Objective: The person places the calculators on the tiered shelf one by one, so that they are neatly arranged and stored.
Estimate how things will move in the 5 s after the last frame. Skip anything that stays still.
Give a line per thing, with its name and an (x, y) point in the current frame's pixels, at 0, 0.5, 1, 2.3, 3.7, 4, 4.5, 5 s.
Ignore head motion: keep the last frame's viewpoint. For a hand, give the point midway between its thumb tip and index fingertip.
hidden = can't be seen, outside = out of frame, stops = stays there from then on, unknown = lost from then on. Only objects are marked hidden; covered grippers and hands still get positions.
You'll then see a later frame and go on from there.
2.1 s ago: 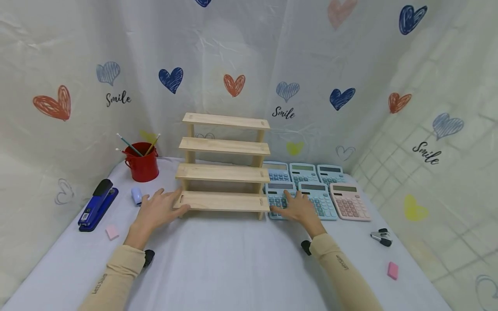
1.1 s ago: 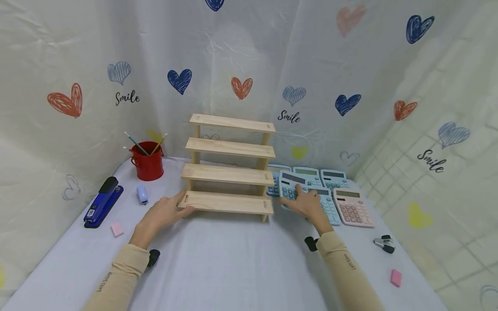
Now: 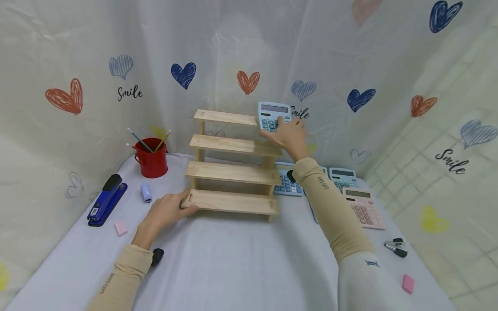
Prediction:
light blue calculator: (275, 119) (248, 116) (223, 112) stops
light blue calculator: (330, 207) (330, 207) (330, 207) (330, 207) (324, 183) (317, 153) (291, 121) (268, 117)
right hand: (277, 124) (248, 119) (223, 115) (329, 196) (327, 184) (320, 158) (294, 126) (271, 115)

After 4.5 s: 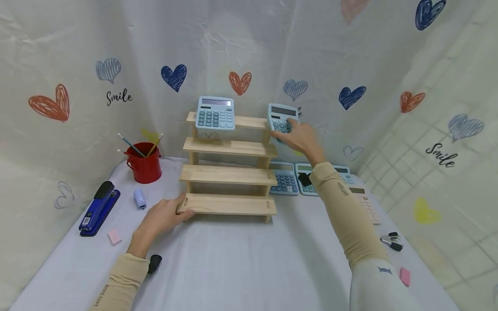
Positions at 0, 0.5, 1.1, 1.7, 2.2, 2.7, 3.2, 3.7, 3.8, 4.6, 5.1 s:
light blue calculator: (284, 121) (261, 117) (252, 116) stops
pink calculator: (364, 205) (364, 205) (364, 205) (364, 205) (364, 205) (364, 205) (357, 205) (350, 199) (348, 198) (306, 167) (276, 157)
right hand: (287, 125) (264, 115) (256, 115) (284, 125) (322, 170) (359, 192) (359, 203) (356, 199) (354, 197) (313, 170) (284, 162)

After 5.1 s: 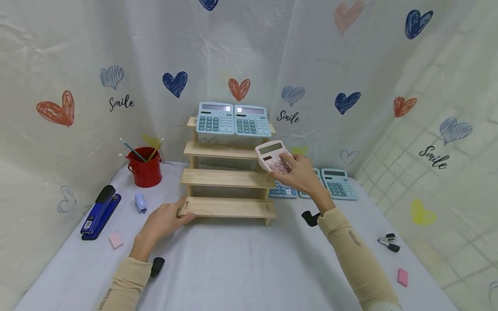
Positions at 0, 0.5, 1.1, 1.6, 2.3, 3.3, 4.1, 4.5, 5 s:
pink calculator: (275, 159) (257, 154) (240, 151) (217, 149) (212, 145) stops
right hand: (282, 164) (264, 156) (242, 150) (223, 154) (217, 152) (263, 159) (283, 179) stops

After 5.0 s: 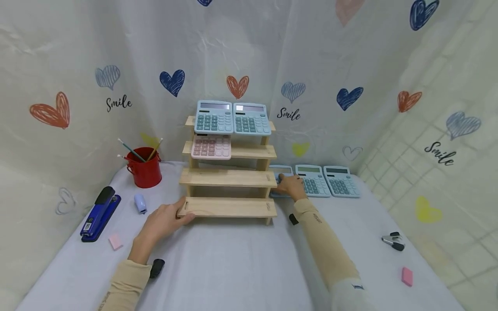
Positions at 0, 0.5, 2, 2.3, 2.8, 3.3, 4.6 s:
calculator with darker blue keys: (281, 181) (290, 175) (251, 149) stops
right hand: (281, 179) (293, 176) (254, 152) (250, 149) (250, 146) (265, 145) (310, 183)

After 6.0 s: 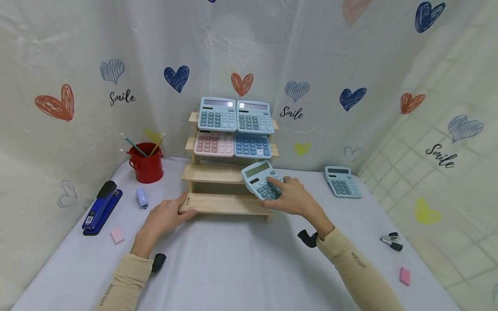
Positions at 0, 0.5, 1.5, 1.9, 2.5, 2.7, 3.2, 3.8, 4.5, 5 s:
pale teal calculator: (263, 181) (239, 176) (211, 172) stops
light blue calculator: (342, 182) (342, 182) (342, 182) (342, 182) (342, 182) (342, 182) (339, 182) (320, 189) (276, 193) (254, 177)
right hand: (271, 191) (242, 183) (216, 177) (257, 189) (332, 184) (340, 185) (346, 187) (327, 192) (287, 199) (261, 183)

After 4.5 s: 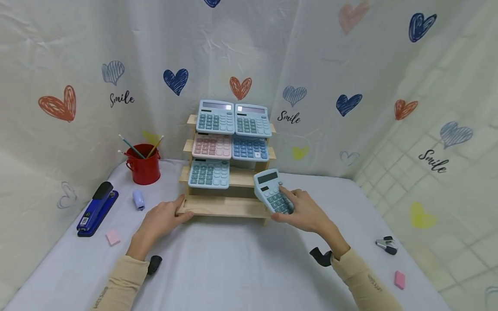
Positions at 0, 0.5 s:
light blue calculator: (274, 194) (252, 178)
right hand: (283, 201) (258, 185)

